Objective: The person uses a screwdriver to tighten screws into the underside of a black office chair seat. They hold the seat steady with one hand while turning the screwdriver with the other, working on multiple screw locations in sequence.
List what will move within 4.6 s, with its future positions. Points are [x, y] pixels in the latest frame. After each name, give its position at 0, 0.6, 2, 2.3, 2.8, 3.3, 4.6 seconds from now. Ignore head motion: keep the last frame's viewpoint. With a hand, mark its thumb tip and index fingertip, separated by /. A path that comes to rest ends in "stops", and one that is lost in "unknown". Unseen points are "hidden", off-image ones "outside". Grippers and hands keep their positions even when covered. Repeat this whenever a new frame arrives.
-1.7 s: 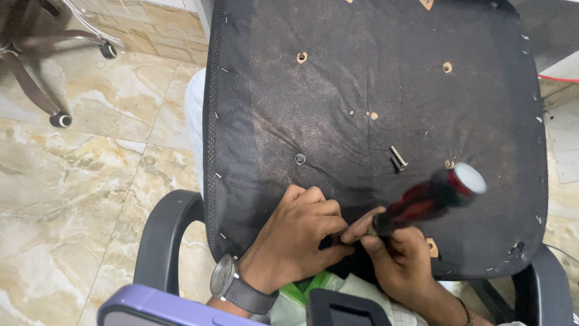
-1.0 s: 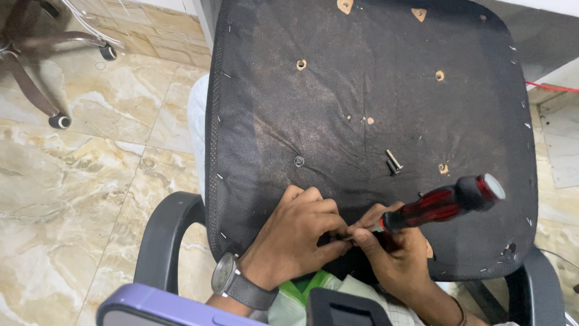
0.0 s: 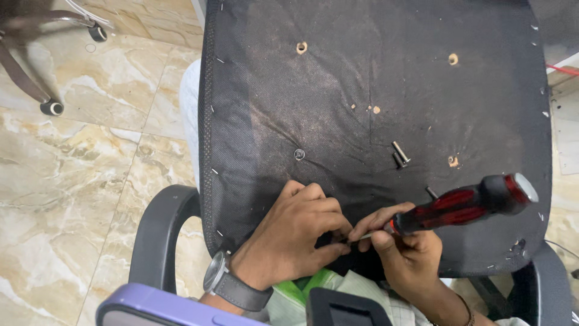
red and black screwdriver: [448, 207] [420, 207] [427, 199] [416, 196] [434, 209] [427, 218] [431, 211]
left hand: [345, 256]/[344, 239] [350, 256]/[332, 246] [347, 256]/[340, 242] [350, 255]/[334, 244] [351, 254]/[339, 245] stops
right hand: [377, 230]/[377, 223] [361, 238]/[350, 236] [359, 232]/[357, 233] [363, 236]/[356, 230] [369, 239]/[373, 232] [355, 240]/[359, 234] [353, 237]/[358, 230]

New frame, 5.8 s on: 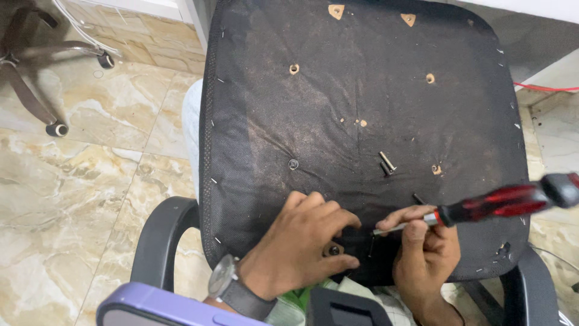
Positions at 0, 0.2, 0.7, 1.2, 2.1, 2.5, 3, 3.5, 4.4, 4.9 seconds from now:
red and black screwdriver: [493, 204] [477, 172] [560, 185] [555, 179] [553, 172] [553, 168] [556, 176] [550, 171] [534, 224] [537, 214]
black screw: [371, 247] [371, 239] [371, 221] [404, 229] hidden hidden hidden [425, 253] hidden hidden
left hand: [354, 268]/[355, 231] [376, 267]/[383, 234] [369, 237]/[380, 220] [405, 223]/[396, 214] [435, 299]/[471, 284] [445, 266]/[453, 264] [432, 225]/[420, 216] [430, 267]/[423, 258] [441, 258]/[424, 243] [435, 256]/[425, 239]
right hand: [415, 220]/[410, 213] [418, 212]/[413, 205] [506, 191]/[490, 202] [500, 188]/[486, 198] [496, 188]/[486, 193] [499, 186]/[486, 196] [496, 195]/[484, 197] [495, 194]/[483, 203] [465, 238]/[469, 229] [469, 233]/[471, 229]

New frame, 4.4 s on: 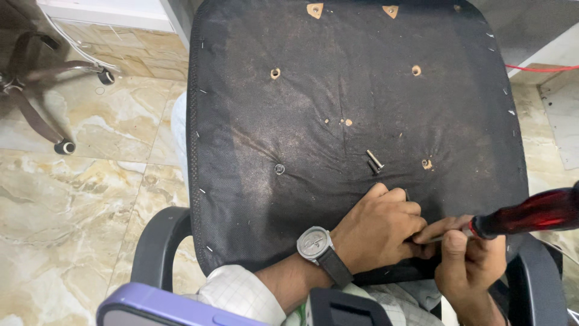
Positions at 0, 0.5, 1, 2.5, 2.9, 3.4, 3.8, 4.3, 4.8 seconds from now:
red and black screwdriver: [523, 216] [527, 205] [531, 230] [520, 189] [517, 195] [494, 218] [513, 183] [519, 190] [506, 188]
left hand: [431, 255]/[415, 240] [425, 253]/[415, 236] [425, 260]/[414, 239] [424, 260]/[410, 233] [427, 253]/[414, 230] [427, 245]/[408, 228] [424, 249]/[417, 223] [431, 251]/[411, 227] [427, 252]/[419, 223]
right hand: [453, 233]/[458, 224] [458, 228]/[461, 223] [443, 243]/[444, 234] [442, 234]/[439, 232] [435, 229]/[437, 221] [434, 229]/[429, 224] [444, 223]/[445, 224] [443, 232]/[446, 223] [438, 232]/[430, 230]

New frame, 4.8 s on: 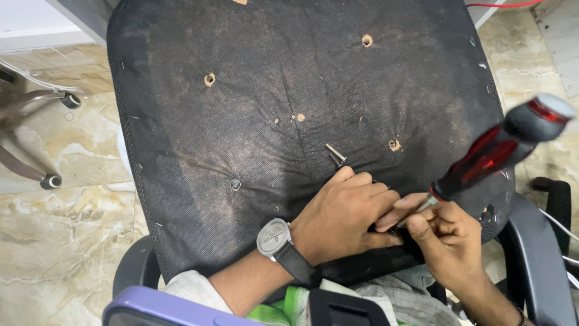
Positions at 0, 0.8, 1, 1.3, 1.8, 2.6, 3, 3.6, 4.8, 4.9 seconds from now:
red and black screwdriver: [479, 161] [473, 152] [471, 162] [517, 217] [527, 177] [525, 178] [523, 196] [505, 170] [522, 175] [522, 175]
black screw: [394, 230] [398, 233] [397, 233] hidden hidden [394, 239] [399, 239] [399, 235] [406, 238] [408, 239]
left hand: [398, 247]/[387, 217] [401, 248]/[388, 219] [400, 247]/[384, 223] [403, 246]/[388, 220] [402, 251]/[382, 224] [397, 255]/[388, 239] [400, 253]/[387, 237] [400, 253]/[387, 229] [404, 254]/[401, 241] [404, 254]/[404, 238]
right hand: [413, 218]/[405, 216] [415, 222]/[412, 211] [420, 219]/[405, 218] [408, 226]/[416, 221] [452, 207]/[430, 202] [467, 210]/[437, 211] [447, 222]/[427, 211] [433, 217]/[415, 207] [451, 213]/[438, 213] [453, 212]/[439, 212]

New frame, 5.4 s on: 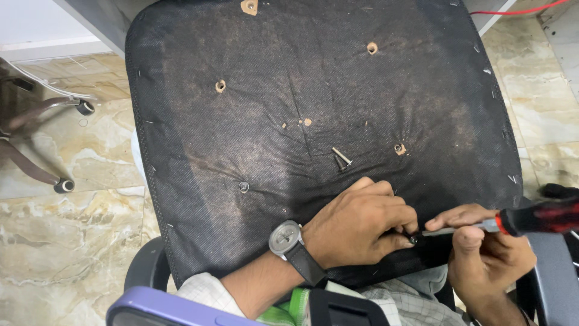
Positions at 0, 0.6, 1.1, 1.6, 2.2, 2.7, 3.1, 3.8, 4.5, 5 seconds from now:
red and black screwdriver: [538, 219] [528, 228] [533, 209] [532, 210] [535, 220] [537, 213] [525, 196] [524, 188] [521, 184] [515, 181]
left hand: [412, 250]/[406, 237] [410, 257]/[407, 238] [410, 246]/[407, 235] [402, 249]/[391, 241] [412, 250]/[395, 240] [411, 253]/[393, 241] [411, 255]/[403, 237] [415, 256]/[398, 236] [411, 254]/[403, 234] [409, 253]/[404, 233]
right hand: [463, 229]/[455, 223] [439, 235]/[438, 231] [458, 227]/[450, 223] [457, 235]/[447, 233] [455, 230]/[447, 219] [463, 229]/[453, 225] [443, 223]/[437, 215] [443, 221]/[443, 213] [439, 221]/[447, 211] [440, 218]/[434, 210]

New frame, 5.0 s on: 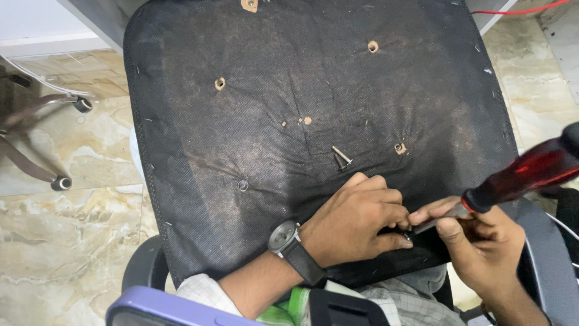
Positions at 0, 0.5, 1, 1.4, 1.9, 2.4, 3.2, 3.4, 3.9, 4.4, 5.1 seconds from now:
red and black screwdriver: [516, 178] [529, 203] [525, 190] [510, 168] [527, 206] [529, 184] [539, 194] [541, 194] [537, 197] [532, 202] [517, 187]
left hand: [409, 251]/[404, 231] [409, 253]/[402, 230] [411, 251]/[395, 232] [409, 250]/[400, 232] [409, 253]/[399, 230] [412, 268]/[400, 236] [417, 247]/[401, 230] [413, 249]/[408, 230] [410, 254]/[404, 233] stops
right hand: [440, 216]/[434, 208] [442, 230]/[432, 231] [437, 225]/[425, 217] [437, 218]/[433, 222] [429, 225]/[429, 214] [458, 215]/[439, 218] [463, 218]/[444, 214] [464, 219]/[445, 213] [459, 221]/[440, 219] [457, 227]/[443, 223] [442, 223]/[435, 217]

